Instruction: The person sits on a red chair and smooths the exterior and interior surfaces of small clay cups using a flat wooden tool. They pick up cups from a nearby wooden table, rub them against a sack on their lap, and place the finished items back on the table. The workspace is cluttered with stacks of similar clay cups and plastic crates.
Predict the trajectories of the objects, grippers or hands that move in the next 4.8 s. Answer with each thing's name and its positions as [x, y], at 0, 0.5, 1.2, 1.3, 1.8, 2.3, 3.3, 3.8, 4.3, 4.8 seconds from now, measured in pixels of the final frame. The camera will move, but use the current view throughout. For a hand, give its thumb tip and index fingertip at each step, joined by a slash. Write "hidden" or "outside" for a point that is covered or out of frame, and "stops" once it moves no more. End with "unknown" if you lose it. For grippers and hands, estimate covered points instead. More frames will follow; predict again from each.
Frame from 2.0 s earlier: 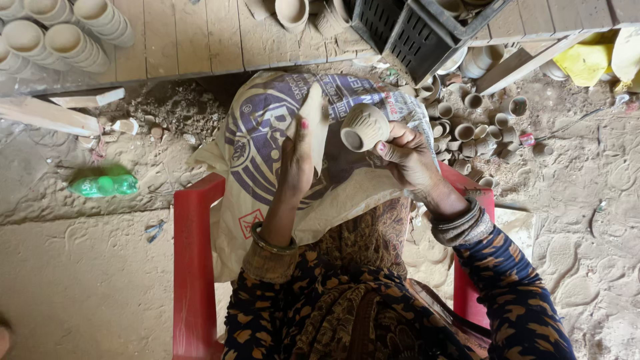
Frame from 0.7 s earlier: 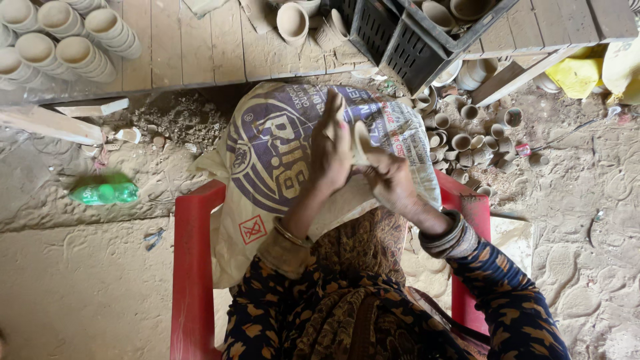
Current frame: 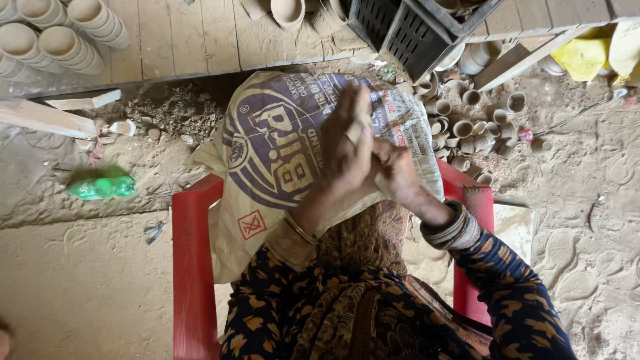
small patterned clay cup: [364, 145] [354, 138] [363, 132] [364, 131] [373, 132] [371, 123] [372, 136] [365, 133] [378, 139] [363, 137]
flat beige smoothing piece: [356, 130] [321, 109] [336, 137] [336, 137] [362, 151] [351, 128] [321, 131] [334, 132] [371, 150] [337, 126]
left hand: [358, 124]/[347, 83] [316, 111]/[317, 87] [316, 134]/[339, 101] [318, 135]/[341, 100] [359, 153]/[343, 114] [366, 146]/[321, 113] [307, 143]/[319, 94] [333, 156]/[338, 107] [357, 146]/[346, 114] [339, 140]/[331, 111]
right hand: [361, 159]/[363, 163] [367, 156]/[365, 148] [370, 156]/[366, 132] [372, 156]/[365, 132] [372, 153]/[370, 138] [374, 154]/[367, 144] [402, 127]/[391, 125] [371, 158]/[369, 141] [369, 155]/[366, 148] [365, 159]/[365, 158]

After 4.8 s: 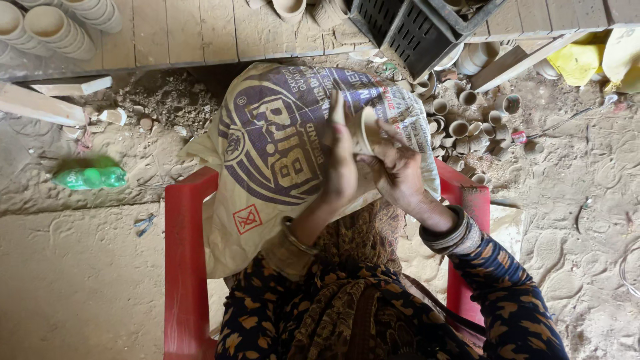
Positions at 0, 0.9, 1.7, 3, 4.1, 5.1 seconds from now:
small patterned clay cup: [364, 131] [362, 129] [404, 149] [371, 141] [377, 146] [350, 152]
flat beige smoothing piece: [339, 118] [340, 135] [330, 136] [349, 138] [370, 145] [348, 126]
left hand: [341, 133]/[332, 103] [354, 142]/[329, 109] [309, 139]/[327, 102] [319, 115]/[363, 106] [348, 140]/[340, 90] [333, 121]/[360, 108]
right hand: [365, 153]/[366, 152] [365, 153]/[362, 144] [424, 121]/[407, 121] [391, 129]/[379, 130] [367, 154]/[362, 144] [357, 174]/[354, 162]

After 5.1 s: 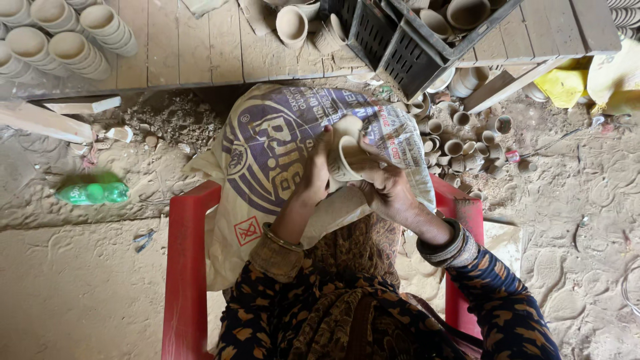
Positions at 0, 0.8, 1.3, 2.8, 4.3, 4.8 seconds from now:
small patterned clay cup: [347, 159] [351, 158] hidden [150, 74] [5, 36] [12, 9]
flat beige smoothing piece: [345, 135] [342, 131] [362, 157] hidden [54, 63] outside
left hand: [331, 129]/[357, 118] [335, 137]/[362, 141] [373, 161]/[352, 107] [173, 74]/[169, 72] [30, 45]/[31, 56] outside
right hand: [353, 180]/[350, 169] [355, 174]/[354, 165] [363, 169]/[361, 160] [396, 138]/[391, 131] [387, 167]/[383, 164] [372, 122]/[368, 114]

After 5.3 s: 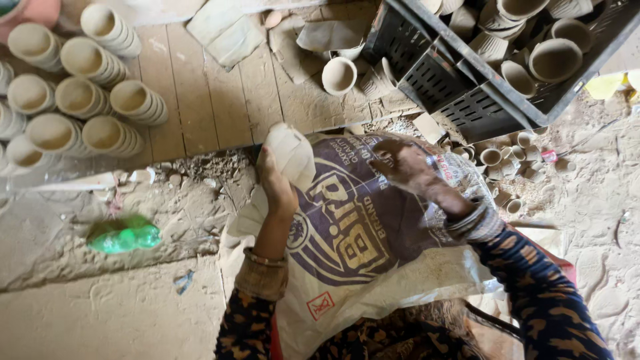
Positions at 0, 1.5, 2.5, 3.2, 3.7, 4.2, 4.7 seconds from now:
flat beige smoothing piece: [291, 157] [299, 155] [308, 162] [409, 244] [389, 223] [373, 207] hidden
small patterned clay cup: hidden [386, 112] [430, 177] hidden hidden [369, 205] [371, 209]
left hand: [265, 149]/[274, 134] [280, 152]/[291, 141] [295, 161]/[302, 143] [415, 254]/[425, 222] [423, 272]/[437, 246] [378, 189]/[385, 168] [364, 180]/[380, 169]
right hand: [372, 167]/[370, 160] [407, 111]/[389, 99] [429, 127]/[411, 175] [384, 232]/[376, 212] [385, 231]/[373, 216] [381, 208]/[368, 196] [376, 200]/[374, 189]

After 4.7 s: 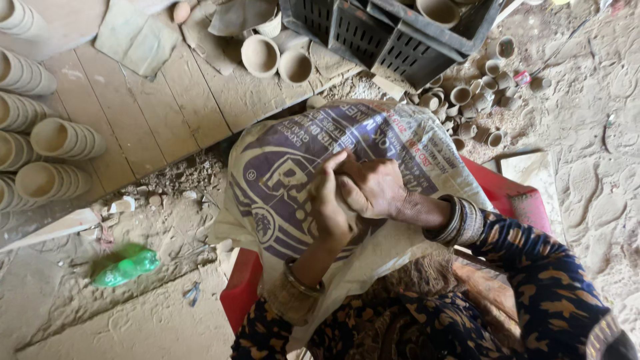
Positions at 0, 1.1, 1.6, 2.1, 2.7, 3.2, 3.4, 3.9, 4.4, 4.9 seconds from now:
flat beige smoothing piece: hidden [373, 204] [344, 181] hidden hidden [301, 175] [316, 152] [398, 188] [389, 172] [356, 165]
small patterned clay cup: [346, 195] [367, 198] [350, 205] [357, 207] [353, 201] [397, 146] [402, 147] [394, 164] [396, 162] [391, 176]
left hand: [322, 171]/[340, 156] [407, 219]/[407, 204] [340, 172]/[352, 148] [335, 183]/[339, 163] [324, 164]/[338, 147] [279, 159]/[289, 150] [309, 154]/[313, 139] [401, 182]/[397, 175] [414, 174]/[413, 163] [387, 191]/[392, 178]
right hand: [347, 186]/[347, 174] [377, 202]/[364, 205] [353, 209]/[349, 189] [354, 199]/[354, 189] [355, 201]/[354, 198] [412, 115]/[378, 154] [414, 115]/[376, 147] [392, 155]/[384, 146] [401, 143]/[385, 146] [381, 165]/[375, 153]

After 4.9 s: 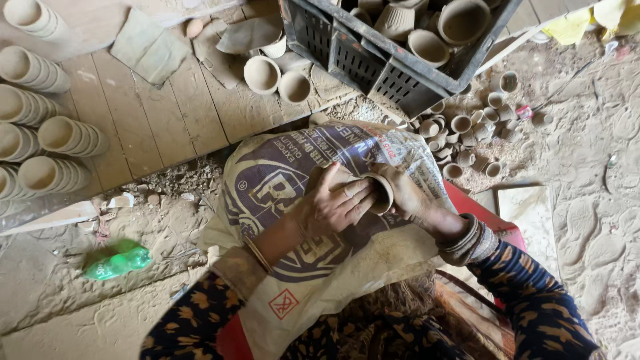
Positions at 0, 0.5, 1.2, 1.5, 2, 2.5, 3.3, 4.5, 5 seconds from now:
flat beige smoothing piece: [343, 180] [389, 224] [354, 184] [382, 196] [380, 197] [378, 197] [346, 180] hidden hidden
small patterned clay cup: [378, 193] [389, 193] [388, 189] [395, 178] [389, 193] [395, 178] [381, 196] [385, 185] [380, 187]
left hand: [371, 209]/[376, 196] [384, 201]/[385, 195] [379, 189]/[377, 189] [390, 205]/[398, 205] [400, 216]/[399, 199] [392, 210]/[398, 207] [370, 210]/[376, 199] [393, 201]/[390, 193] [389, 200]/[383, 195]
right hand: [369, 181]/[365, 168] [394, 174]/[377, 172] [383, 171]/[376, 168] [406, 172]/[394, 162] [389, 169]/[372, 175] [400, 169]/[384, 162] [380, 176]/[365, 174] [380, 176]/[376, 168] [373, 179]/[368, 173]

